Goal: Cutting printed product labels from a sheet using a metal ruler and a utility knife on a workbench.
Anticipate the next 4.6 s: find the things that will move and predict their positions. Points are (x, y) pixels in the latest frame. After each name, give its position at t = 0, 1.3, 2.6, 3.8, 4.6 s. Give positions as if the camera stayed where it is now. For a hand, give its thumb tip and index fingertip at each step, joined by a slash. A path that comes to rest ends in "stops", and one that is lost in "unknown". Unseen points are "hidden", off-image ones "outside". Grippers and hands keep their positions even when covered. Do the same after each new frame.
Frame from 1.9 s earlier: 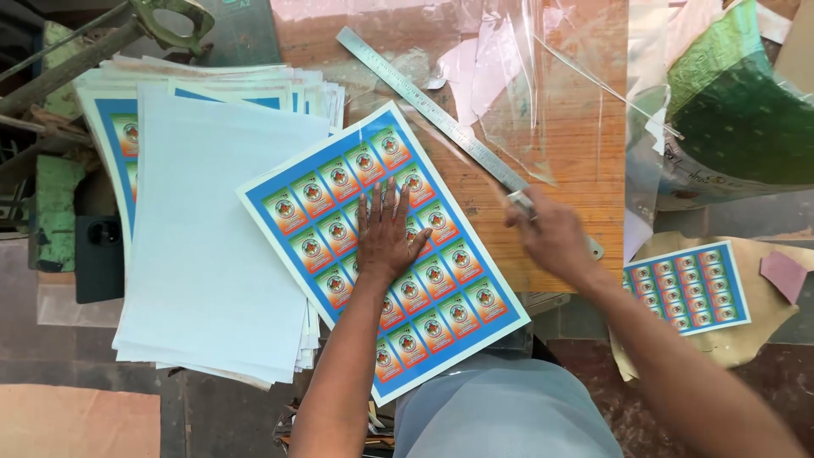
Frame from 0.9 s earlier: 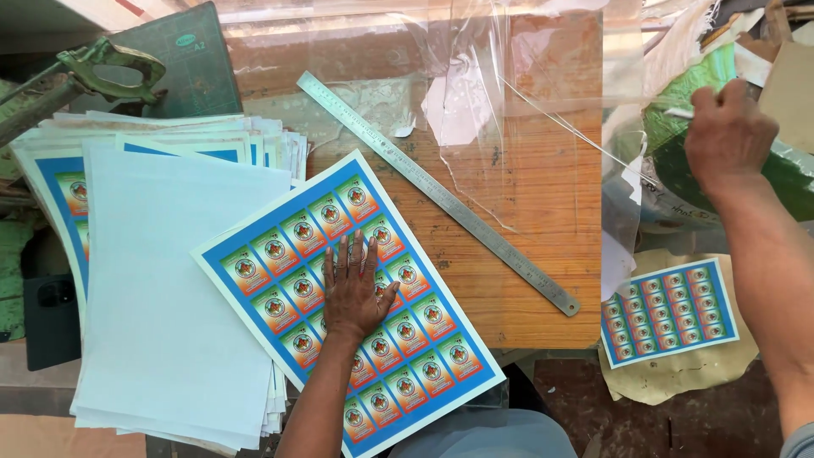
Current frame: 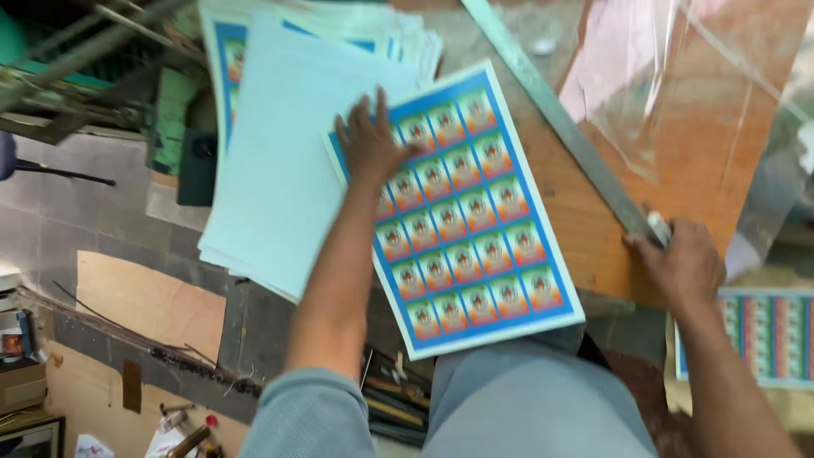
blue-bordered printed label sheet: (455, 210) (413, 148) (437, 124) (433, 143) (423, 154)
long metal ruler: (557, 121) (596, 152) (540, 139) (545, 158) (544, 161)
white utility knife: (659, 229) (665, 243) (591, 266) (599, 278) (594, 288)
left hand: (426, 149)/(378, 90) (305, 242)/(309, 243) (528, 168)/(508, 130) (552, 183)/(536, 108) (553, 186)/(516, 103)
right hand: (627, 240)/(666, 233) (639, 246)/(653, 259) (584, 262)/(590, 228) (578, 276)/(603, 244) (586, 290)/(595, 252)

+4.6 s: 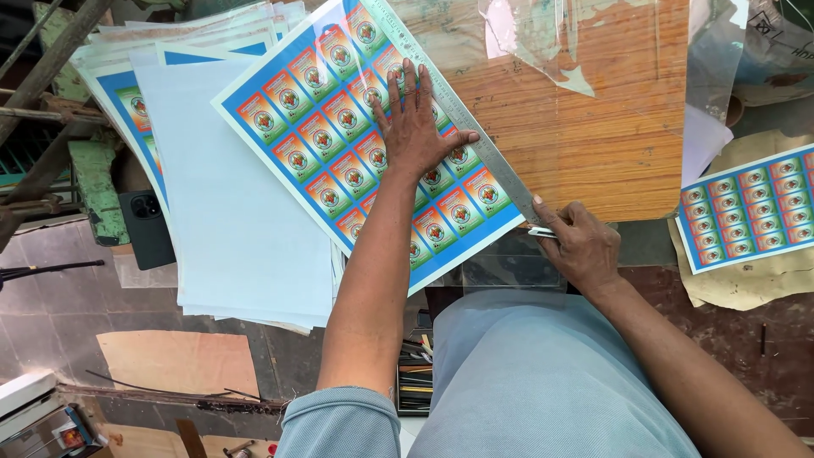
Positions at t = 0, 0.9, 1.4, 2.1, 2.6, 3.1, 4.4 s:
blue-bordered printed label sheet: (375, 134) (375, 134) (375, 134) (375, 134) (375, 134) (375, 134) (346, 133)
long metal ruler: (463, 121) (463, 123) (452, 121) (450, 123) (430, 116) (422, 119) (413, 125)
white utility knife: (543, 233) (548, 210) (532, 189) (533, 184) (459, 134) (469, 161) (547, 157)
left hand: (480, 143)/(421, 70) (484, 150)/(421, 69) (480, 154)/(420, 73) (489, 175)/(428, 90) (472, 164)/(419, 90) (470, 168)/(410, 85) (394, 220)/(328, 190)
right hand: (539, 236)/(534, 198) (532, 231)/(542, 193) (519, 200)/(530, 180) (521, 196)/(534, 177) (467, 151)/(462, 123) (484, 180)/(475, 154) (505, 207)/(517, 176)

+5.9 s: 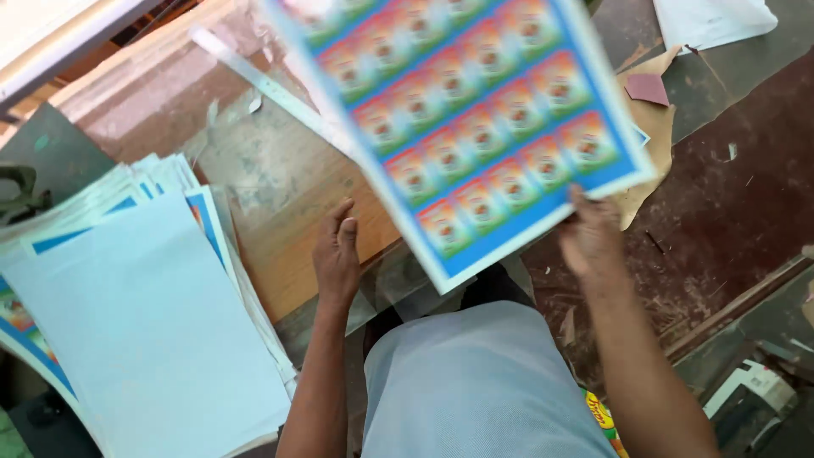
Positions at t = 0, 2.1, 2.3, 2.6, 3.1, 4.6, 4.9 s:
blue-bordered printed label sheet: (464, 95) (627, 138) stops
long metal ruler: (286, 102) (286, 102) (286, 102) (286, 102) (227, 135) (188, 188) (188, 188)
blank white paper sheet: (146, 337) (146, 337) (146, 337) (146, 337) (146, 337) (192, 340) (190, 347)
right hand: (569, 189)/(571, 172) (560, 328)/(558, 323) (588, 323)/(587, 310) (650, 209)/(647, 217) (344, 202)/(338, 173) (251, 306)/(271, 296) (121, 271)/(147, 241)

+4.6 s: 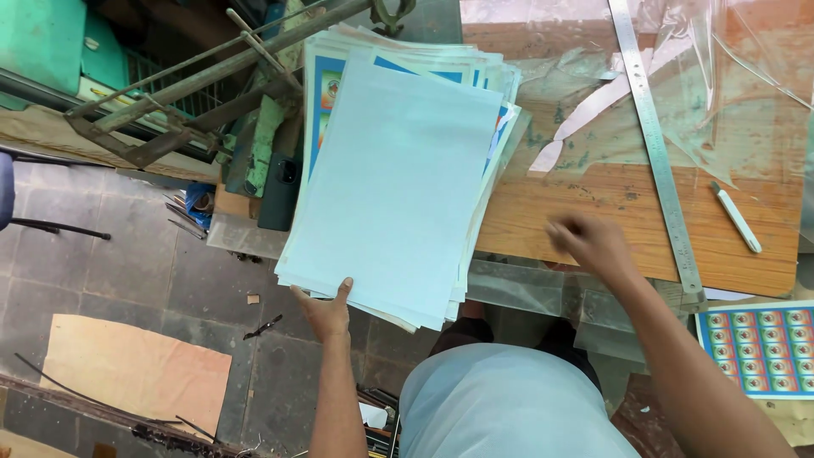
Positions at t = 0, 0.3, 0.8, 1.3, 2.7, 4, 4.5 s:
long metal ruler: (653, 142) (653, 142) (653, 142) (653, 142) (653, 142) (634, 126) (636, 151)
blank white paper sheet: (397, 191) (396, 194) (550, 210) outside hidden hidden hidden
blue-bordered printed label sheet: hidden hidden (429, 166) (429, 166) (429, 166) (489, 183) (453, 181)
left hand: (353, 282)/(291, 290) (359, 283)/(299, 290) (461, 261)/(424, 218) (691, 264)/(687, 214) (595, 225)/(589, 187) (416, 236)/(372, 204) (368, 231)/(341, 217)
right hand: (549, 227)/(554, 233) (480, 120)/(499, 117) (700, 221)/(704, 209) outside (782, 223)/(776, 224) (640, 248)/(651, 257) (648, 253)/(670, 256)

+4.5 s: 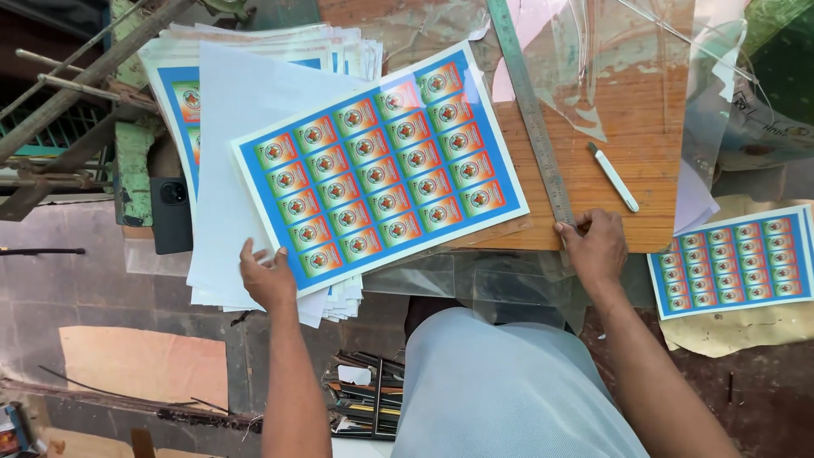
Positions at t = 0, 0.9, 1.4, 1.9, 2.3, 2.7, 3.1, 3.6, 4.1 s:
long metal ruler: (533, 121) (490, 151) (488, 141) stops
left hand: (288, 250)/(259, 241) (503, 163)/(471, 93) (505, 167)/(471, 104) (499, 148)/(467, 72) (503, 147)/(476, 63) (501, 147)/(494, 70) (501, 146)/(472, 65) stops
right hand: (559, 225)/(581, 224) (524, 237)/(539, 211) (530, 234)/(537, 209) (535, 231)/(541, 207) stops

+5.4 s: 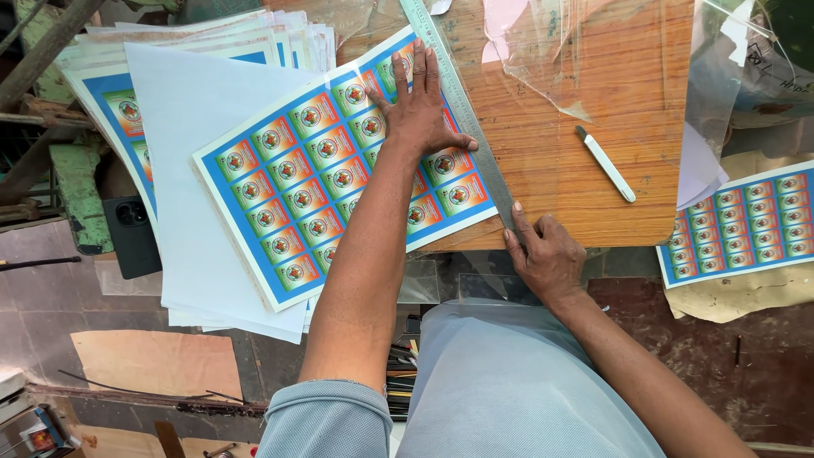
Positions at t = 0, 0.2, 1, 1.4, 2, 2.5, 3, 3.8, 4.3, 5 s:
long metal ruler: (471, 134) (472, 138) (458, 123) (457, 124) (458, 128) (458, 127) (461, 136) (465, 141) (457, 141) (438, 97)
white utility knife: (607, 164) (607, 164) (489, 89) (448, 49) (438, 53) (437, 52) (433, 54) (482, 171) (503, 186) (565, 165)
left hand: (475, 153)/(427, 50) (473, 154)/(427, 51) (466, 159)/(423, 58) (464, 157)/(423, 59) (465, 156)/(426, 58) (465, 157)/(425, 59) (463, 159)/(424, 60) (463, 157)/(422, 56) (458, 158)/(410, 62) (325, 141)/(286, 125)
right hand: (506, 234)/(515, 205) (541, 218)/(557, 189) (483, 103)/(489, 74) (448, 52)/(451, 54) (436, 63)/(435, 29) (435, 62)/(436, 29) (432, 62)/(429, 26) (486, 187)/(478, 151) (506, 216)/(501, 180) (503, 231)/(519, 225)

